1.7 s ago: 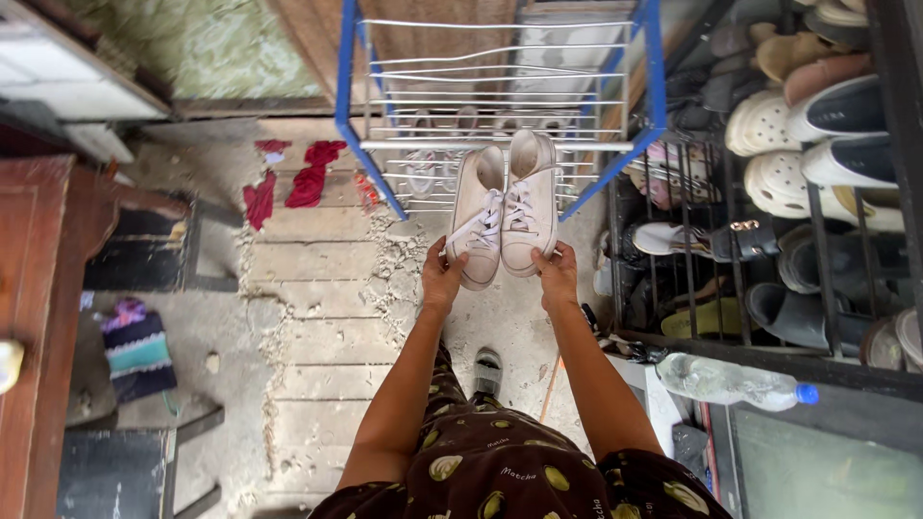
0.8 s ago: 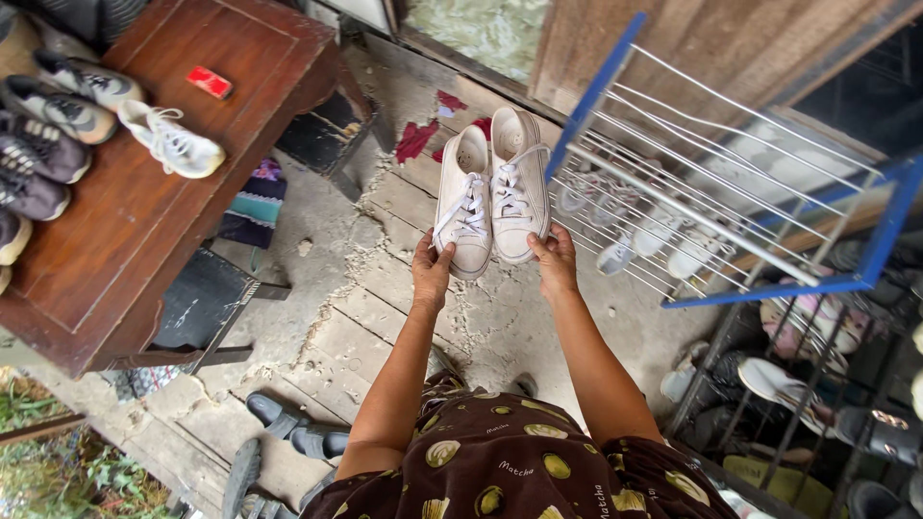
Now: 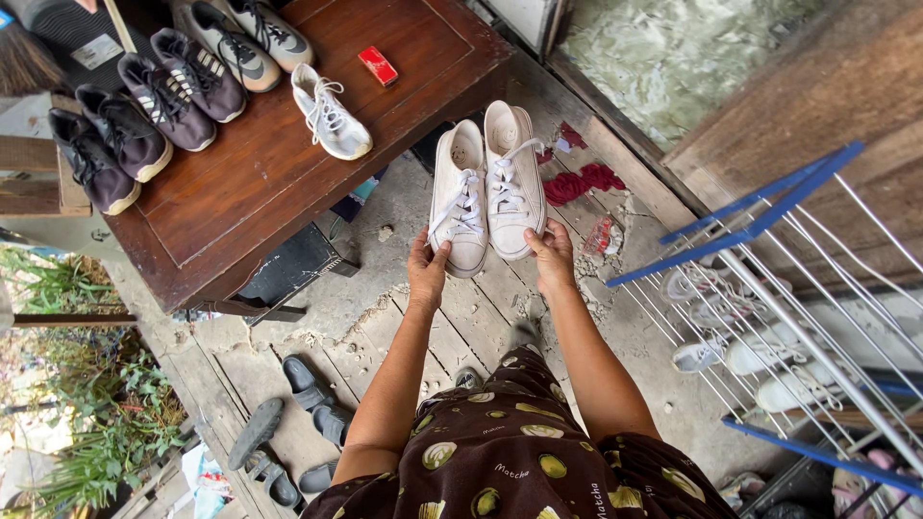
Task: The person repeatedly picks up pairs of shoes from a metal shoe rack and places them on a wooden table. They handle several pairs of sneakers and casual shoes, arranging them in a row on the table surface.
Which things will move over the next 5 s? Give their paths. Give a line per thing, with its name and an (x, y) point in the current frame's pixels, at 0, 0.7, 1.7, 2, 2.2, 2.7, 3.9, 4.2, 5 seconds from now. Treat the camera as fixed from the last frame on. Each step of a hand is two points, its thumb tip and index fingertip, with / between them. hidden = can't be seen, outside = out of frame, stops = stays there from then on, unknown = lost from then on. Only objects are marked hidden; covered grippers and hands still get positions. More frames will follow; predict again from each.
white canvas sneaker: (459, 199) (434, 119) (402, 68) (403, 74) (404, 80) (397, 58) outside outside outside
white canvas sneaker: (513, 179) (480, 83) (433, 30) (431, 37) (430, 36) (430, 28) outside outside outside
left hand: (447, 243)/(430, 227) (433, 169)/(414, 160) (402, 110)/(389, 106) (405, 114)/(390, 112) (407, 124)/(388, 121) (426, 128)/(388, 98) (407, 67)/(374, 39) (401, 58)/(368, 34) (394, 56)/(363, 37)
right hand: (526, 232)/(537, 219) (506, 140)/(513, 124) (459, 86)/(468, 79) (457, 88)/(465, 81) (458, 84)/(471, 74) (449, 110)/(472, 72) (431, 53)/(437, 19) (424, 45)/(428, 9) (420, 43)/(431, 12)

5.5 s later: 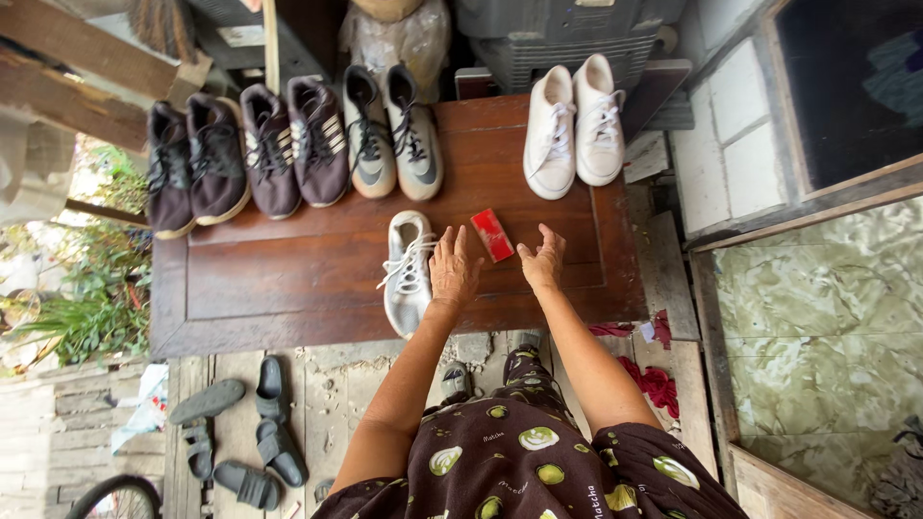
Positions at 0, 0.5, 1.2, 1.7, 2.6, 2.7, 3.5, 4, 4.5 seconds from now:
white and grey mesh sneaker: (408, 274) (408, 274) (416, 254) (476, 193) (452, 141) (451, 140) (469, 126) stops
left hand: (481, 261)/(460, 226) (409, 301)/(382, 272) (412, 297)/(395, 271) (461, 241)/(445, 214) (439, 204)/(424, 183) (437, 207)/(421, 186) (446, 240)/(434, 216) (467, 276)/(459, 250) (527, 312)/(523, 284)
right hand: (520, 247)/(542, 224) (459, 276)/(474, 256) (442, 288)/(448, 266) (492, 236)/(498, 216) (479, 181)/(480, 163) (477, 180)/(477, 157) (501, 222)/(508, 207) (530, 272)/(538, 259) (589, 321)/(598, 309)

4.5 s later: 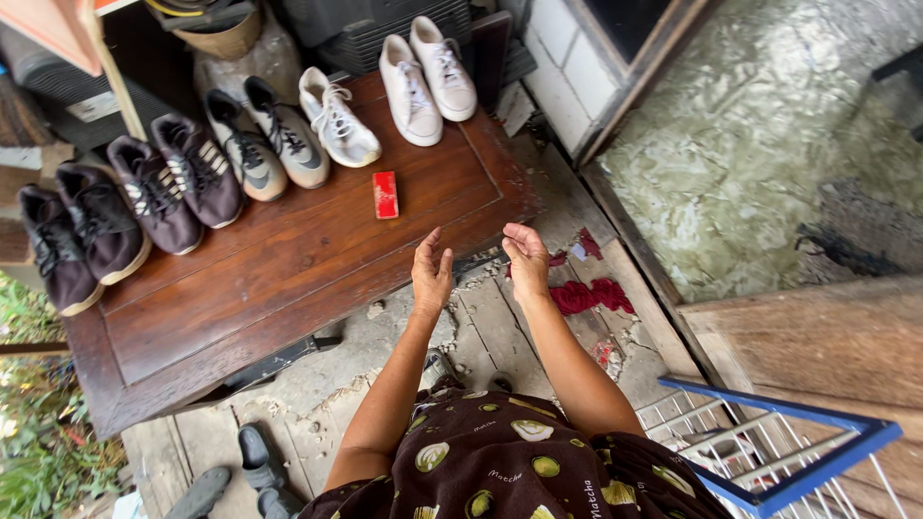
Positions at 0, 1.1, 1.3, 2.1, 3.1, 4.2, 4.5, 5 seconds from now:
left hand: (449, 251)/(437, 230) (519, 302)/(522, 280) (511, 322)/(517, 300) (572, 402)/(581, 384) outside outside outside outside
right hand: (505, 241)/(508, 229) (582, 330)/(591, 324) (573, 359)/(584, 354) (627, 455)/(638, 454) outside outside outside outside

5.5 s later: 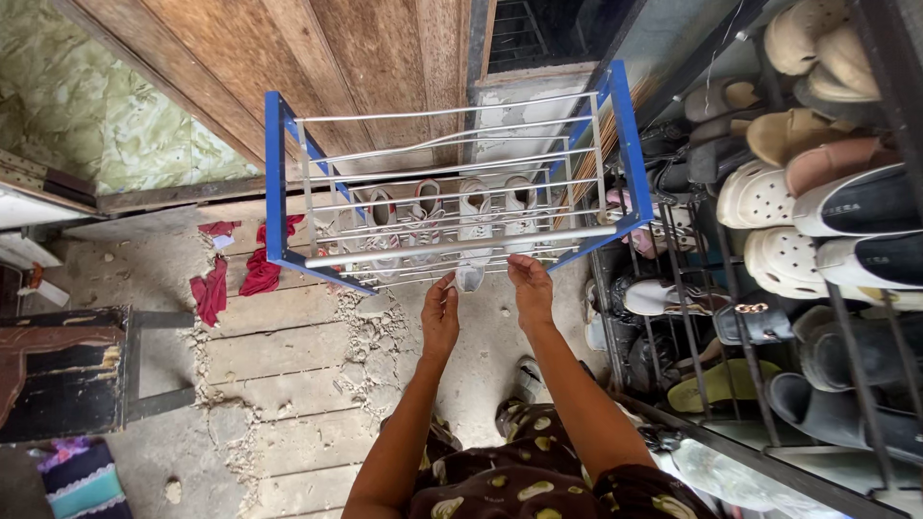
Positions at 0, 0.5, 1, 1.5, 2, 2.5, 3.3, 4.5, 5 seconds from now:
white leather sneaker: (475, 222) (475, 222) (475, 222) (475, 222) (493, 225) (490, 232) (478, 256) (435, 289) (351, 320)
white leather sneaker: (521, 215) (521, 215) (521, 215) (521, 215) (543, 230) (534, 243) (522, 263) (493, 288) (414, 297)
left hand: (453, 290)/(451, 275) (464, 293)/(464, 278) (472, 305)/(472, 293) (490, 286)/(479, 269) (495, 279)/(474, 262) (496, 277)/(474, 262) (481, 286)/(456, 266) (434, 343)/(398, 315) (362, 399)/(316, 378)
right hand: (511, 269)/(513, 260) (510, 279)/(513, 271) (516, 294)/(522, 288) (548, 277)/(566, 276) (530, 275)/(547, 268) (534, 277)/(549, 269) (523, 289)/(536, 290) (505, 336)/(525, 327) (443, 355)/(458, 335)

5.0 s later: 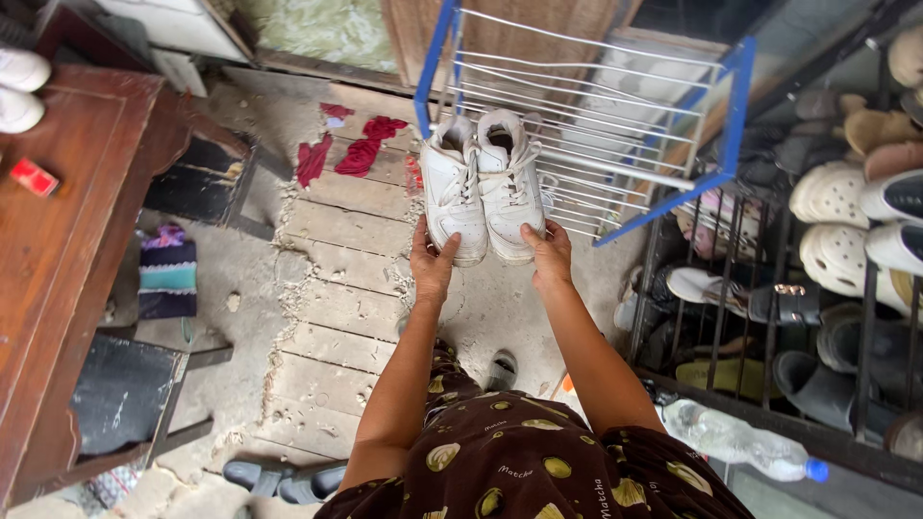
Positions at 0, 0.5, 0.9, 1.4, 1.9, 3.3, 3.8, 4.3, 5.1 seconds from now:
white leather sneaker: (453, 192) (341, 215) (225, 238) (118, 260) (47, 207) (66, 169) (66, 155) (53, 155) (46, 149)
white leather sneaker: (509, 185) (397, 195) (277, 211) (174, 221) (101, 165) (102, 128) (107, 127) (92, 127) (68, 115)
left hand: (457, 237)/(424, 216) (366, 257)/(330, 241) (270, 278)/(236, 267) (188, 293)/(159, 290) (131, 239)/(104, 246) (165, 207)/(111, 206) (177, 200)/(118, 192) (171, 197)/(111, 196) (148, 190)/(119, 191)
right hand: (524, 227)/(539, 220) (436, 228)/(448, 216) (340, 236)/(354, 218) (258, 238)/(271, 222) (190, 183)/(200, 169) (184, 166)/(187, 129) (192, 163)/(191, 130) (181, 161)/(179, 130) (173, 153)/(173, 124)

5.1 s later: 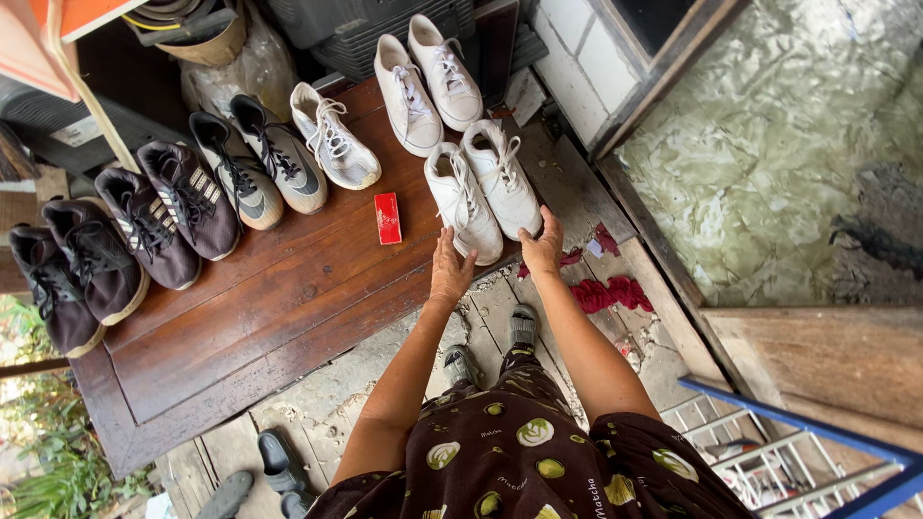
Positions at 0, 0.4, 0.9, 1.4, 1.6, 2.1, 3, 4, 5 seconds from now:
left hand: (476, 252)/(446, 228) (474, 253)/(456, 232) (525, 277)/(512, 251) (578, 330)/(567, 301) (586, 343)/(577, 314) (581, 373)/(580, 343) (603, 457)/(611, 430) outside outside
right hand: (520, 230)/(543, 206) (540, 244)/(564, 222) (589, 286)/(613, 268) (640, 339)/(659, 326) (647, 356)/(666, 343) (647, 397)/(662, 388) (668, 517)/(688, 515) outside outside

